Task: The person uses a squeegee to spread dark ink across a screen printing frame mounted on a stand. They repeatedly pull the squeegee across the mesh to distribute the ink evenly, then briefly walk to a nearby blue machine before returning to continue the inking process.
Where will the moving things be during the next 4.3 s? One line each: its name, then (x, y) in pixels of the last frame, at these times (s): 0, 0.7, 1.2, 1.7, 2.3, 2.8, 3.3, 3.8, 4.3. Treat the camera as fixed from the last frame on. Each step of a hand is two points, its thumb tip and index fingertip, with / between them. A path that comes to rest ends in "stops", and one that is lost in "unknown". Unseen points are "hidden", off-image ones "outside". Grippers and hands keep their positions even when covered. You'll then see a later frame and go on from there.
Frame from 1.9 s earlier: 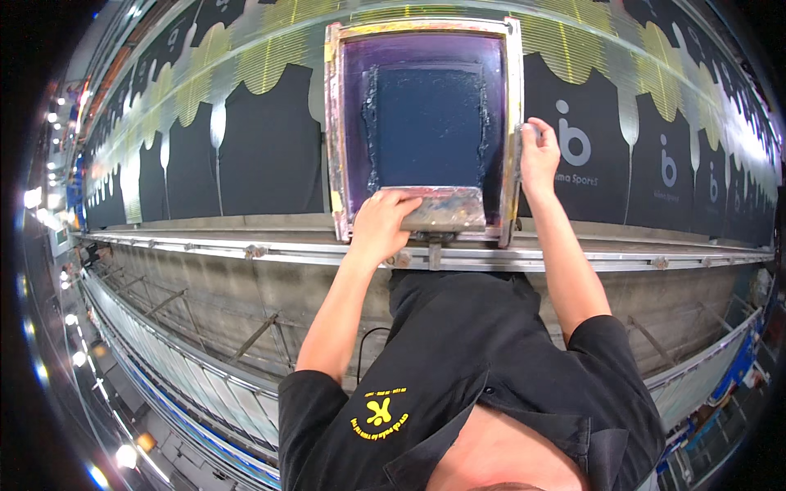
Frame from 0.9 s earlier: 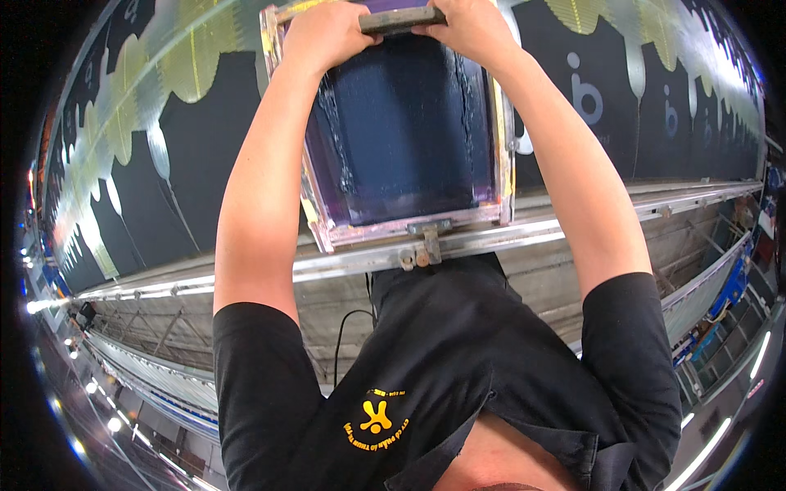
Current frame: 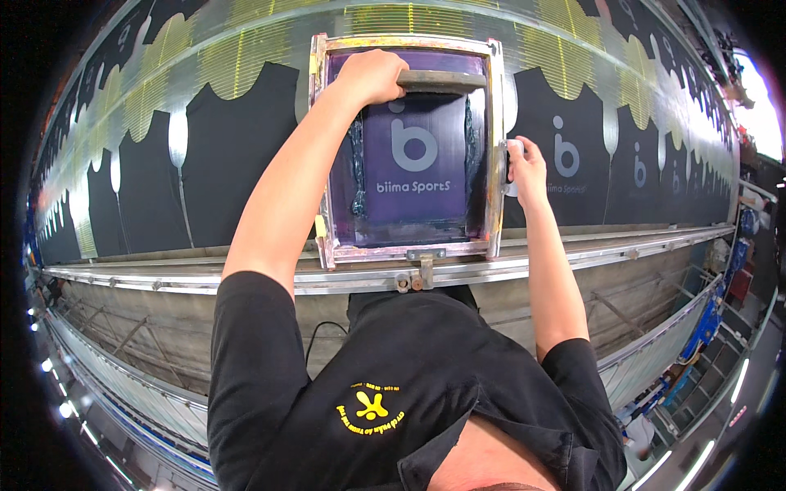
ink-stained squeegee: (430, 82) (401, 237) (281, 239) (266, 240) (240, 129) (244, 119) (254, 195) (262, 233) (253, 194)
screen printing frame with purple mesh: (410, 150) (398, 160) (268, 167) (260, 171) stops
left hand: (398, 98)/(402, 85) (369, 255)/(389, 228) (255, 257)/(260, 237) (238, 258)/(244, 238) (222, 145)/(225, 130) (232, 133)/(228, 126) (243, 205)/(241, 198) (245, 241)/(249, 228) (236, 203)/(239, 193)
right hand: (511, 142)/(516, 138) (508, 126)/(510, 123) (338, 151)/(349, 143) (319, 154)/(332, 144) (328, 157)/(344, 148) (258, 127)/(268, 110) (273, 200)/(275, 190) (271, 245)/(280, 228) (347, 159)/(361, 153)

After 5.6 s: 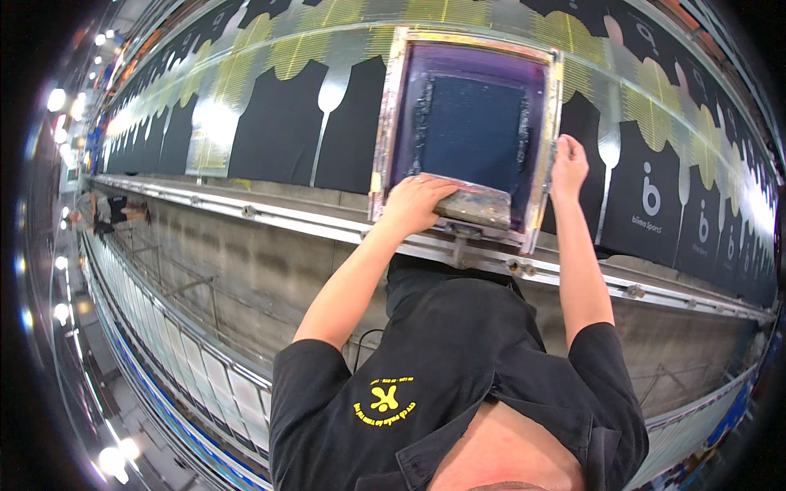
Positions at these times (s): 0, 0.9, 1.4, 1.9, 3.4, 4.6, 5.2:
ink-stained squeegee: (464, 204) (422, 71) (414, 97) (399, 158) (371, 191) (376, 160) (401, 78)
screen printing frame with purple mesh: (469, 135) (395, 123) (380, 113) (380, 113) (378, 125) (379, 126) (392, 131)
left hand: (433, 208)/(453, 188) (401, 78)/(406, 71) (401, 104)/(390, 97) (375, 161)/(374, 152) (341, 198)/(359, 182) (352, 156)/(362, 152) (378, 83)/(382, 74)
right hand: (561, 139)/(561, 136) (488, 127)/(496, 132) (420, 104)/(435, 97) (444, 151)/(456, 148) (471, 138)/(476, 133) (398, 175)/(399, 158) (482, 136)/(494, 136)

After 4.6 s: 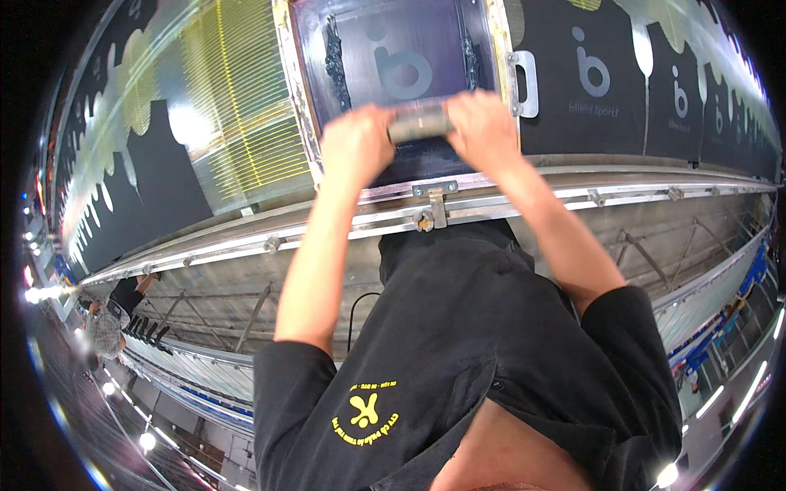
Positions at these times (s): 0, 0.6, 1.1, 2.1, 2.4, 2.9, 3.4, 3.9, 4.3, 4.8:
ink-stained squeegee: (418, 123) (409, 5) (417, 143) (353, 155) (270, 142) (254, 90) (333, 35) (327, 11) (348, 112) (348, 62)
screen printing frame with purple mesh: (403, 76) (409, 74) (404, 75) (344, 89) (342, 87) (342, 90) (352, 91) (336, 91) stops
left hand: (382, 128)/(393, 118) (377, 21)/(376, 7) (381, 167)/(403, 136) (348, 200)/(332, 177) (292, 169)/(281, 166) (268, 109)/(256, 119) (297, 54)/(305, 40) (310, 28)/(291, 25) (318, 127)/(314, 118) (322, 82)/(309, 69)
right hand: (452, 131)/(449, 112) (535, 58)/(543, 53) (529, 37)/(523, 37) (466, 45)/(472, 35) (449, 57)/(456, 46) (444, 66)/(457, 56) (451, 67)/(467, 58) (348, 13)/outside (382, 115)/(377, 99) (474, 56)/(483, 56)

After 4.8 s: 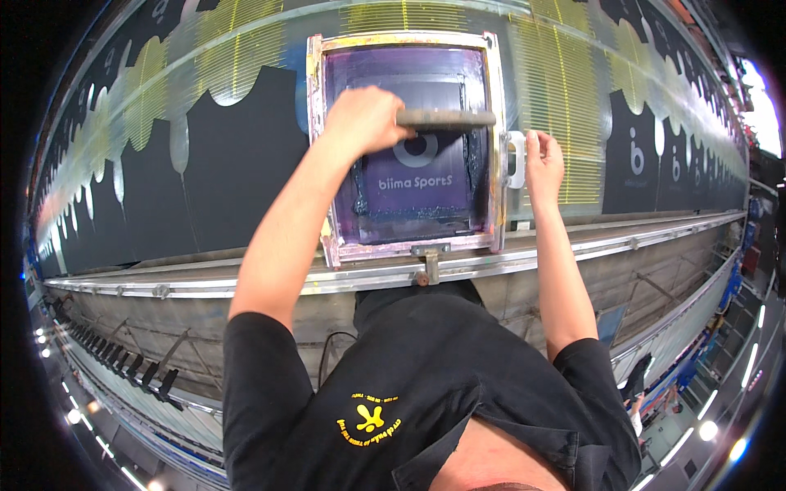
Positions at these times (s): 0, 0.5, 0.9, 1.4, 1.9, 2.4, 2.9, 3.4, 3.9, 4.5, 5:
ink-stained squeegee: (432, 122) (424, 107) (420, 222) (381, 208) (379, 73) (377, 81) (373, 208) (380, 209) (386, 82) (375, 207) (280, 217)
screen printing frame with purple mesh: (410, 147) (414, 145) (409, 152) (373, 136) (368, 142) (364, 140) (364, 140) (364, 140) (364, 140) (368, 142) (267, 149)
left hand: (407, 135)/(393, 120) (393, 126)/(404, 103) (392, 247)/(410, 217) (352, 229)/(366, 202) (355, 83)/(354, 74) (355, 92)/(340, 86) (348, 223)/(352, 203) (356, 221)/(362, 202) (356, 93)/(356, 83) (347, 223)/(360, 196) (256, 235)/(265, 205)
right hand: (528, 134)/(531, 133) (521, 119)/(521, 119) (533, 100)/(530, 97) (466, 124)/(469, 120) (458, 129)/(465, 126) (390, 89)/(405, 78) (395, 195)/(403, 180) (368, 147)/(366, 139) (467, 122)/(475, 119) (464, 106)/(463, 107) (365, 113)/(369, 112)

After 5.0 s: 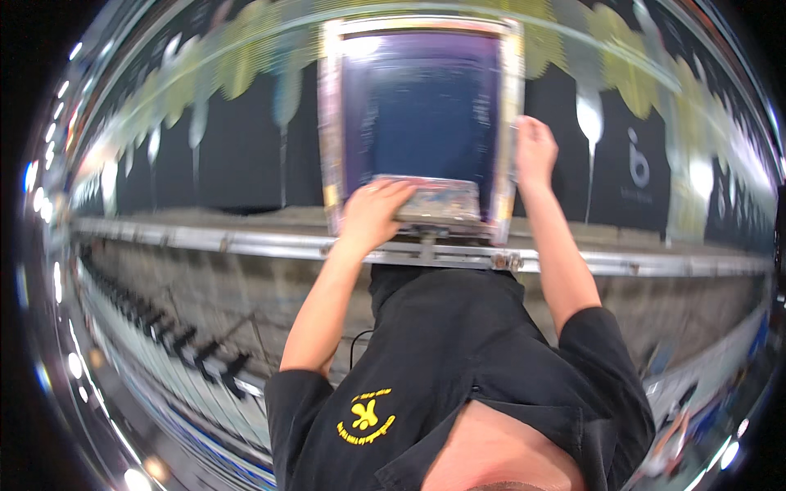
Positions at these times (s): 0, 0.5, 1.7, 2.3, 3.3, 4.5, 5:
ink-stained squeegee: (425, 203) (391, 164) (384, 190) (404, 84) (376, 202) (386, 101) (380, 177)
screen printing frame with purple mesh: (422, 129) (392, 133) (383, 132) (395, 137) (371, 134) (352, 138) (352, 138)
left hand: (390, 217)/(410, 186) (356, 173)/(377, 152) (369, 201)/(373, 193) (373, 90)/(389, 81) (349, 217)/(366, 191) (368, 101)/(353, 94) (358, 186)/(355, 176)
right hand: (523, 117)/(521, 118) (475, 131)/(488, 129) (412, 191)/(422, 179) (490, 127)/(494, 129) (478, 132)/(482, 127) (402, 101)/(419, 95) (425, 166)/(436, 155)

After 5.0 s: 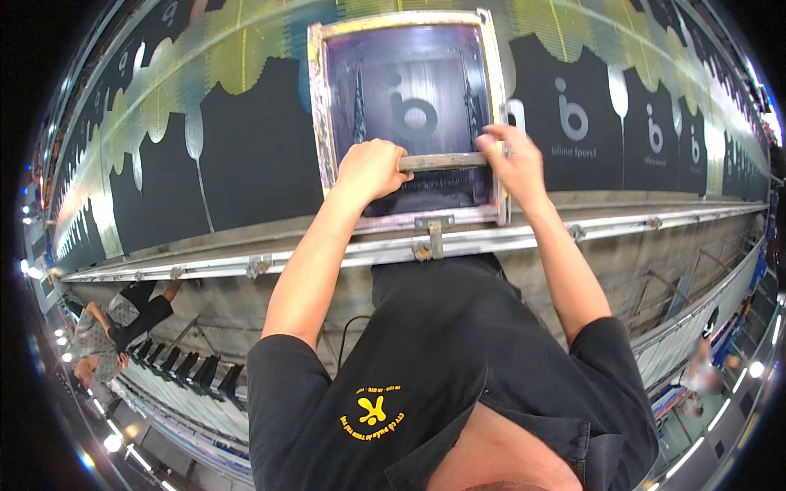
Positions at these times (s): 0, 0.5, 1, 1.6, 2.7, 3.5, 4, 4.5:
ink-stained squeegee: (430, 163) (418, 57) (424, 198) (301, 207) (289, 140) (286, 81) (291, 216) (210, 227)
screen printing frame with purple mesh: (410, 120) (409, 117) (406, 126) (289, 136) (287, 144) (312, 140) (284, 143) (204, 169)
left hand: (408, 177)/(401, 167) (383, 72)/(399, 54) (388, 221)/(409, 188) (275, 228)/(287, 203) (271, 151)/(273, 142) (264, 98)/(276, 83) (277, 238)/(281, 209) (202, 242)/(204, 220)
right hand: (483, 145)/(489, 131) (517, 96)/(514, 98) (525, 76)/(522, 74) (379, 109)/(386, 107) (307, 143)/(306, 133) (380, 107)/(394, 107) (373, 87)/(385, 88) (255, 135)/(261, 132)

